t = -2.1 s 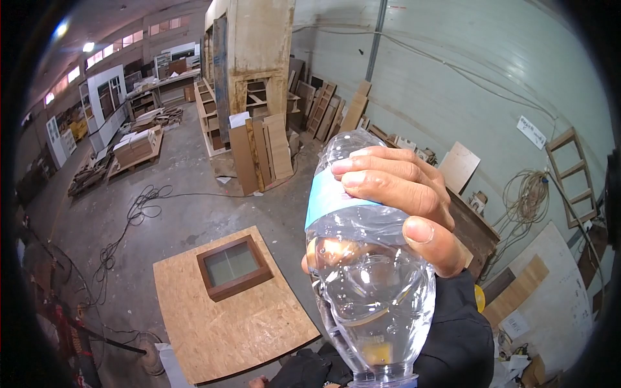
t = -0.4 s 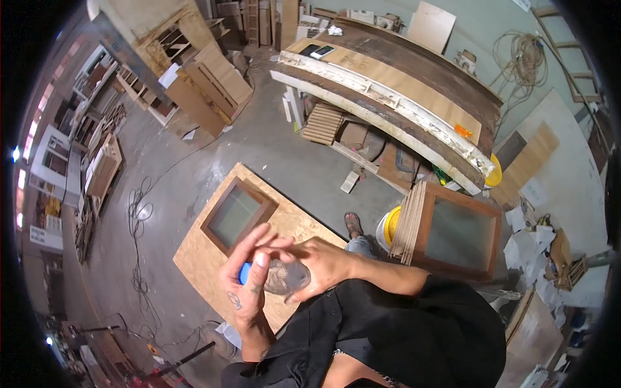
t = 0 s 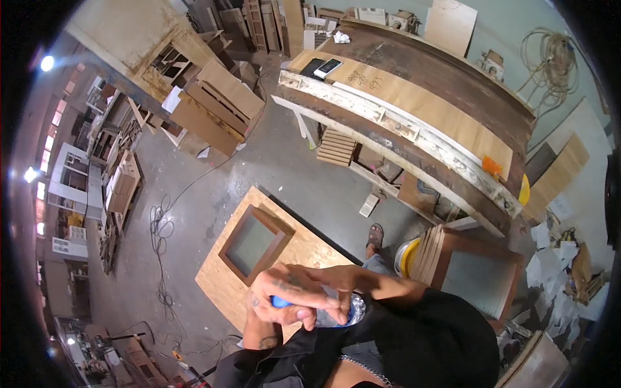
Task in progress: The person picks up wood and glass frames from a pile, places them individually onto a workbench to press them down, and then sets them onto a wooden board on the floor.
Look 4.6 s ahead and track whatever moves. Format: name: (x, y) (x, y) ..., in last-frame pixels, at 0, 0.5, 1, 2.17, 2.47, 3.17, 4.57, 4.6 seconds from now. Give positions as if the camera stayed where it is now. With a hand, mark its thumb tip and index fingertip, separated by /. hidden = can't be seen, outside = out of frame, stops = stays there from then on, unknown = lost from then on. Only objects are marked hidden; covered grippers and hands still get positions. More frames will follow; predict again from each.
clear plastic water bottle: (332, 307) (359, 148) (284, 42) (298, 50) stops
blue bottle cap: (280, 300) (338, 108) (272, 25) (293, 36) stops
left hand: (306, 309)/(331, 297) (353, 117)/(338, 110) (283, 27)/(272, 32) (268, 114)/(270, 123) (274, 115)/(281, 122) (276, 111)/(284, 117) (268, 11)/(274, 8) (264, 6)/(267, 3)
right hand: (332, 325)/(281, 288) (359, 163)/(337, 137) (379, 157)/(380, 161) (408, 112)/(424, 116) (411, 123)/(421, 132) (416, 126)/(432, 133) (401, 116)/(415, 121) (394, 111)/(410, 115)

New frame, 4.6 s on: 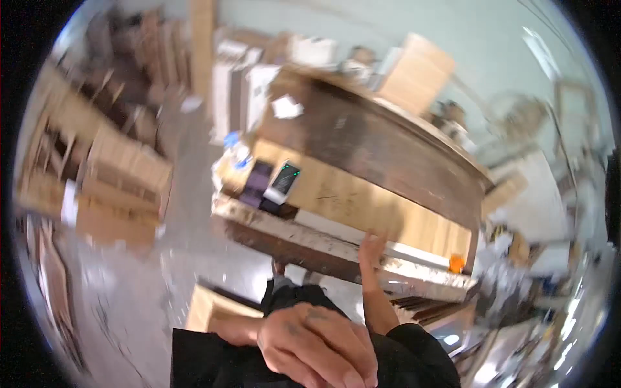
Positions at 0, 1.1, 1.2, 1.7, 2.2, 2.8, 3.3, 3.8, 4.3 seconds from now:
wood and glass frame: (446, 335) (446, 335) (446, 335) (446, 335) (446, 335) (446, 335) (438, 337) (435, 344) (435, 366)
right hand: (376, 232)/(392, 233) (370, 328)/(384, 329) (363, 328)/(376, 329) (357, 339)/(367, 341) (340, 341)/(344, 342) (328, 334)/(325, 334) (403, 349)/(389, 352) (408, 351)/(392, 358) (410, 377)/(408, 378)

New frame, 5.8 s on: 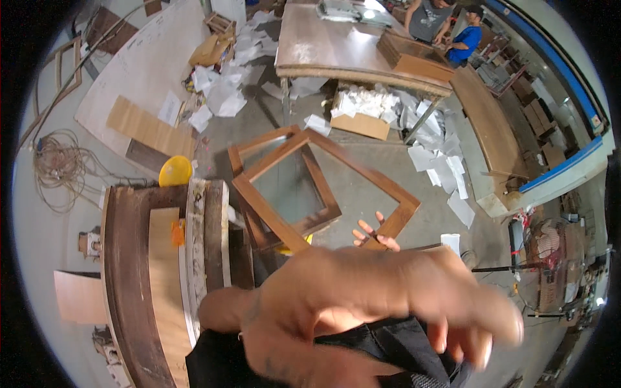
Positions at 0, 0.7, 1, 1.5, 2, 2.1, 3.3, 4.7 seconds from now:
wood and glass frame: (325, 191) (308, 210) (297, 225) (282, 232) (248, 271) (239, 279) (152, 316) (151, 311)
left hand: (389, 350)/(445, 331) (209, 202)/(216, 211) (201, 239)/(210, 253) (187, 278)/(200, 284) (186, 317)/(196, 314) (185, 324)/(195, 319) (157, 357)/(167, 355) (151, 342)/(150, 351)
right hand: (393, 240)/(390, 219) (386, 223)/(368, 199) (369, 213)/(347, 201) (339, 215)/(337, 213) (306, 252)/(316, 240) (298, 258)/(309, 246) (147, 264)/(154, 255) (146, 269)/(141, 251)

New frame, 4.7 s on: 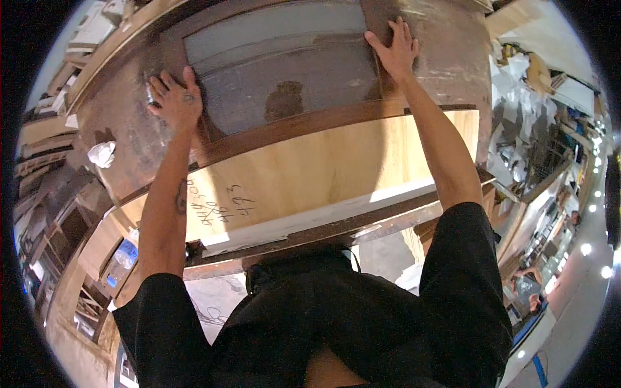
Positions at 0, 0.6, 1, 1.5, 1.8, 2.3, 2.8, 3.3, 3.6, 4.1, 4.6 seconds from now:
right hand: (365, 37)/(390, 20) (363, 36)/(389, 19) (369, 36)/(393, 22) (371, 36)/(396, 23) (367, 36)/(393, 23) (366, 36)/(392, 22) (374, 35)/(398, 20) (371, 35)/(394, 20) (370, 35)/(395, 21) (366, 34)/(391, 19) (387, 63)/(400, 66)

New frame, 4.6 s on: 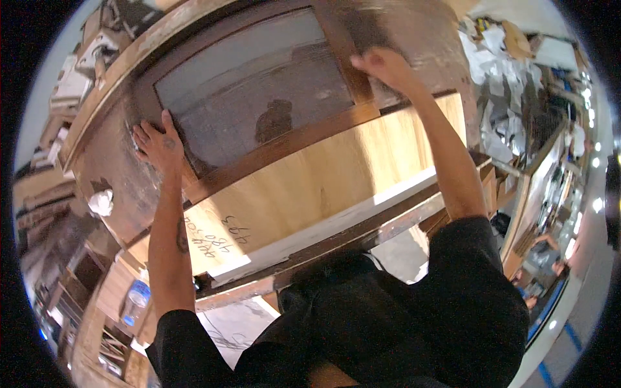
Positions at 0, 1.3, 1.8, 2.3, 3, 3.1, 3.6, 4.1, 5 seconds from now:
wood and glass frame: (252, 89) (255, 90) (246, 87) (236, 90) outside (486, 379) (462, 370) (404, 380) (305, 364)
right hand: (353, 67)/(369, 66) (372, 115)/(385, 108) (375, 97)/(383, 104) (350, 51)/(374, 43) (506, 306)/(516, 293) (497, 326)/(507, 317) (449, 384)/(461, 371) outside (267, 348)/(266, 341)

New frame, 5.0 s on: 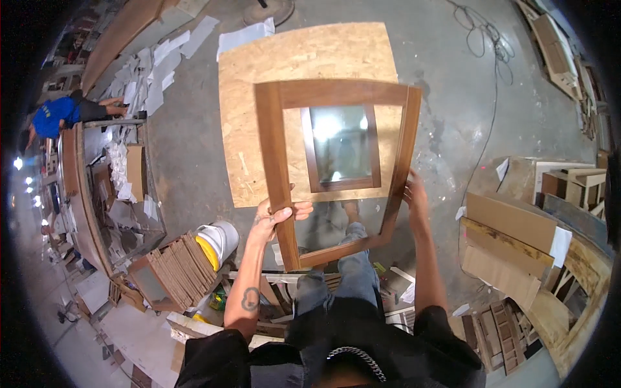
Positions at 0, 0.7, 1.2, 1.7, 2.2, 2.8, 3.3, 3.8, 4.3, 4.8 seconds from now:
wood and glass frame: (340, 175) (342, 134) (341, 132) (340, 134) (345, 133) (323, 145) (323, 145) hidden hidden hidden
wood and glass frame: (148, 283) (148, 283) (148, 283) (148, 283) (148, 283) (148, 283) (148, 283) (155, 289) (123, 307) (205, 370)
left hand: (290, 210)/(291, 187) (317, 157)/(309, 156) (314, 156)/(309, 156) (317, 177)/(310, 180) (313, 175)/(307, 180) (274, 304)/(277, 307) (250, 350)/(250, 350) (263, 356)/(270, 361) outside outside
right hand: (416, 182)/(411, 175) (372, 145)/(379, 139) (371, 142)/(380, 135) (371, 166)/(380, 163) (369, 166)/(377, 166) (382, 251)/(389, 248) (218, 253)/(227, 240) (176, 266)/(181, 258) (112, 302)/(112, 301) (155, 375)/(158, 371)

